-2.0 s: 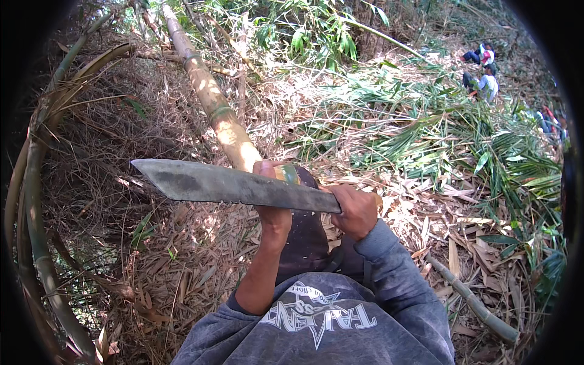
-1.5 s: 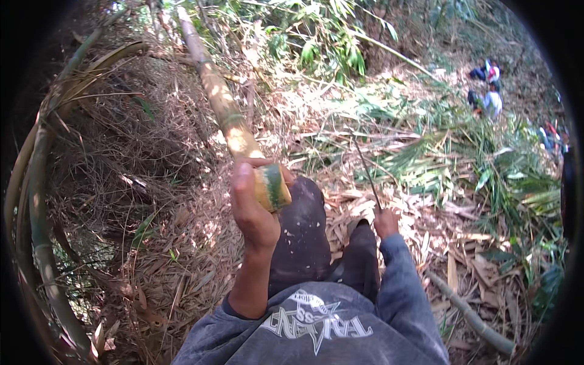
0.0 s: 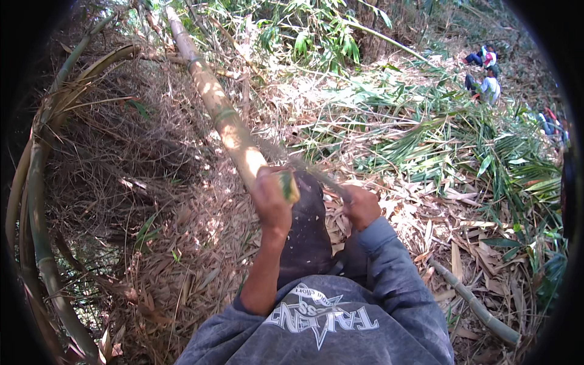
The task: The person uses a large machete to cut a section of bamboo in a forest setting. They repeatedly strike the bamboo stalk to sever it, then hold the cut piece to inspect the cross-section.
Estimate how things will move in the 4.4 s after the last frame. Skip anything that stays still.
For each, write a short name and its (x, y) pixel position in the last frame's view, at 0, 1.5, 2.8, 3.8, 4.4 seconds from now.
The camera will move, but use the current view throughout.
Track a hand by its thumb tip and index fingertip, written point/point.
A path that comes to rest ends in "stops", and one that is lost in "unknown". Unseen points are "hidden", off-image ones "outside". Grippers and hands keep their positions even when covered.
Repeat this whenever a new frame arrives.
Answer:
large machete: (306, 169) (262, 175) (260, 184) hidden (260, 181)
short round bamboo piece: (287, 186) (295, 172) (291, 170) (277, 173) (294, 172)
left hand: (261, 173)/(280, 170) (284, 170)/(284, 169) (266, 165)/(278, 157) (252, 161)/(274, 155) (274, 166)/(282, 163)
right hand: (345, 200)/(343, 191) (331, 210)/(331, 194) (320, 217)/(339, 197) (382, 205)/(383, 210) (321, 215)/(344, 206)

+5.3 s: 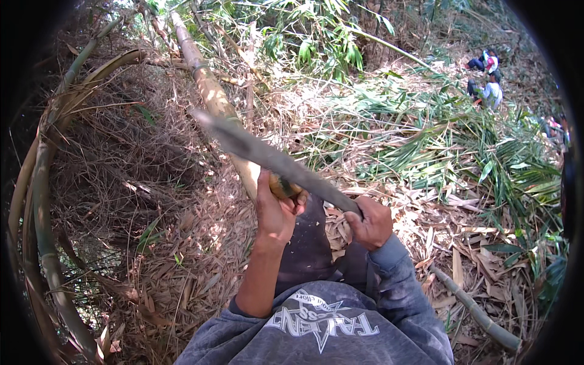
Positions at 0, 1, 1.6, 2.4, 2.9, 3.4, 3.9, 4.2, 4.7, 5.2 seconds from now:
large machete: (287, 169) (265, 186) (316, 167) (273, 182) (347, 165) (249, 186) (249, 185) (249, 184) (250, 182) (377, 202)
short round bamboo piece: (283, 186) (291, 178) (276, 181) (285, 178) (279, 179) (285, 177) (245, 181) (265, 177) (284, 176) (228, 166)
left hand: (262, 169)/(293, 171) (268, 178)/(277, 174) (251, 168)/(272, 165) (259, 182)/(269, 173) (254, 166)/(278, 163) (264, 173)/(278, 171) (223, 181)/(235, 163) (239, 166)/(262, 160) (272, 172)/(279, 173) (196, 160)/(216, 143)
right hand: (341, 213)/(356, 209) (326, 209)/(340, 201) (352, 214)/(364, 216) (325, 210)/(337, 205) (368, 215)/(371, 219) (309, 224)/(335, 215) (361, 202)/(362, 203) (384, 218)/(379, 228) (310, 220)/(334, 212) (380, 230)/(380, 215)

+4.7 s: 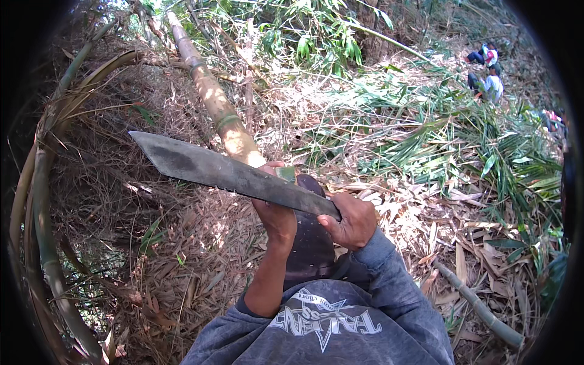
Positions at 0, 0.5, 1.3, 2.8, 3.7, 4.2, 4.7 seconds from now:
large machete: (251, 182) (380, 198) (250, 181) (246, 179) (392, 181) (240, 174) (242, 176)
short round bamboo piece: (286, 174) (228, 166) (274, 171) (278, 167) (229, 163) (264, 163) (272, 165)
left hand: (273, 171)/(281, 171) (194, 162)/(215, 142) (250, 174)/(264, 163) (256, 163)/(272, 158) (201, 158)/(222, 143) (258, 160)/(262, 158) (263, 167)/(267, 161)
right hand: (314, 220)/(338, 211) (383, 227)/(383, 211) (307, 216)/(325, 199) (306, 214)/(330, 200) (400, 220)/(394, 231) (308, 204)/(327, 193) (308, 203)/(326, 192)

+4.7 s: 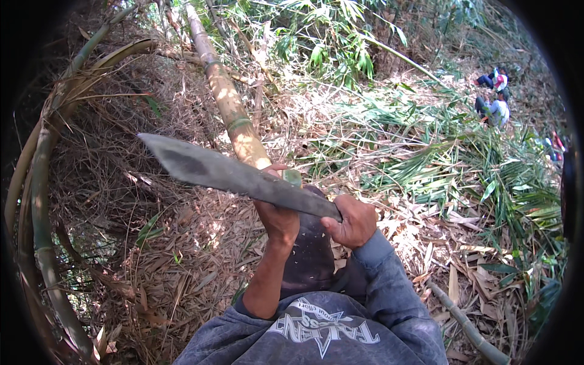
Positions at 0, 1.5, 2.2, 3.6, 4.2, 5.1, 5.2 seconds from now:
large machete: (255, 184) (382, 172) (263, 184) (272, 179) (263, 193) (270, 186) (258, 194)
short round bamboo piece: (291, 178) (252, 164) (287, 175) (298, 180) (298, 187) (296, 184) (294, 186)
left hand: (283, 179)/(285, 172) (247, 169)/(247, 152) (264, 175)/(283, 169) (271, 180)/(291, 174) (281, 179)/(289, 175) (273, 185)/(287, 178) (277, 186)/(288, 178)
right hand: (320, 218)/(337, 209) (378, 221)/(381, 212) (325, 226)/(346, 221) (333, 227)/(352, 223) (323, 232)/(347, 224) (333, 232)/(350, 225) (322, 234)/(344, 223)

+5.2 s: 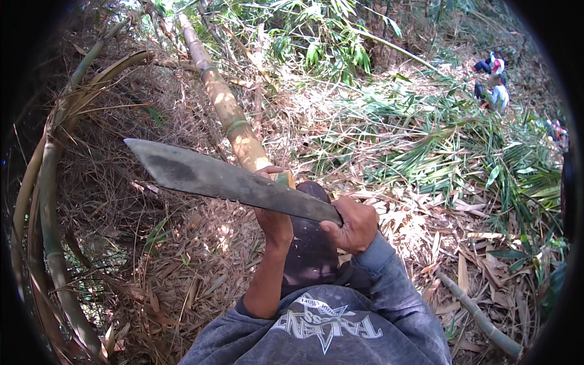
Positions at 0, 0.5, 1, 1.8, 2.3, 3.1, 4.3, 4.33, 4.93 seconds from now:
large machete: (251, 190) (250, 192) (345, 176) (247, 197) (356, 187) (246, 201) (339, 146) (338, 146) (343, 172)
short round bamboo piece: (284, 180) (285, 185) (272, 189) (282, 189) (276, 187) (281, 190) (279, 179) (281, 180) (265, 179)
left hand: (267, 180)/(279, 173) (264, 180)/(276, 174) (242, 179)/(263, 168) (263, 183)/(273, 178) (245, 180)/(265, 169) (261, 183)/(276, 180) (255, 173)/(280, 166) (257, 174)/(281, 166) (244, 181)/(268, 173)
right hand: (316, 225)/(338, 214) (312, 225)/(335, 214) (362, 216)/(361, 222) (311, 227)/(334, 218) (366, 220)/(368, 227) (313, 228)/(336, 218) (363, 202)/(345, 212) (362, 201)/(344, 211) (361, 215)/(343, 229)

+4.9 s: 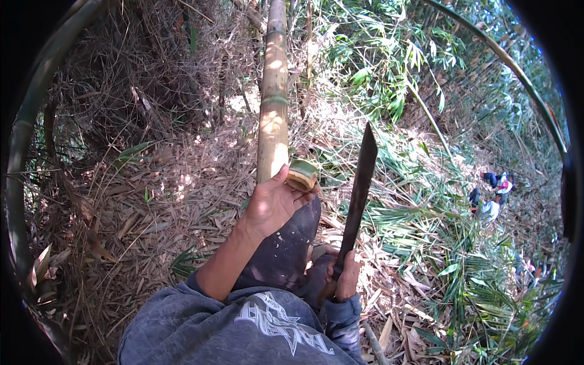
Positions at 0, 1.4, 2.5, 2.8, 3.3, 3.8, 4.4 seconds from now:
large machete: (358, 205) (336, 206) (291, 135) (279, 126) (316, 126) (360, 169) (354, 208)
short round bamboo piece: (302, 175) (280, 172) (269, 142) (265, 138) (296, 134) (338, 165) (376, 216)
left hand: (283, 164)/(306, 171) (289, 180)/(278, 163) (260, 131)/(271, 144) (253, 126)/(266, 137) (283, 124)/(306, 129) (323, 148)/(348, 163) (366, 203)/(373, 200)
right hand: (354, 250)/(328, 252) (323, 251)/(315, 255) (311, 180)/(313, 172) (301, 159)/(302, 151) (330, 174)/(332, 174) (360, 231)/(355, 226) (358, 268)/(368, 265)

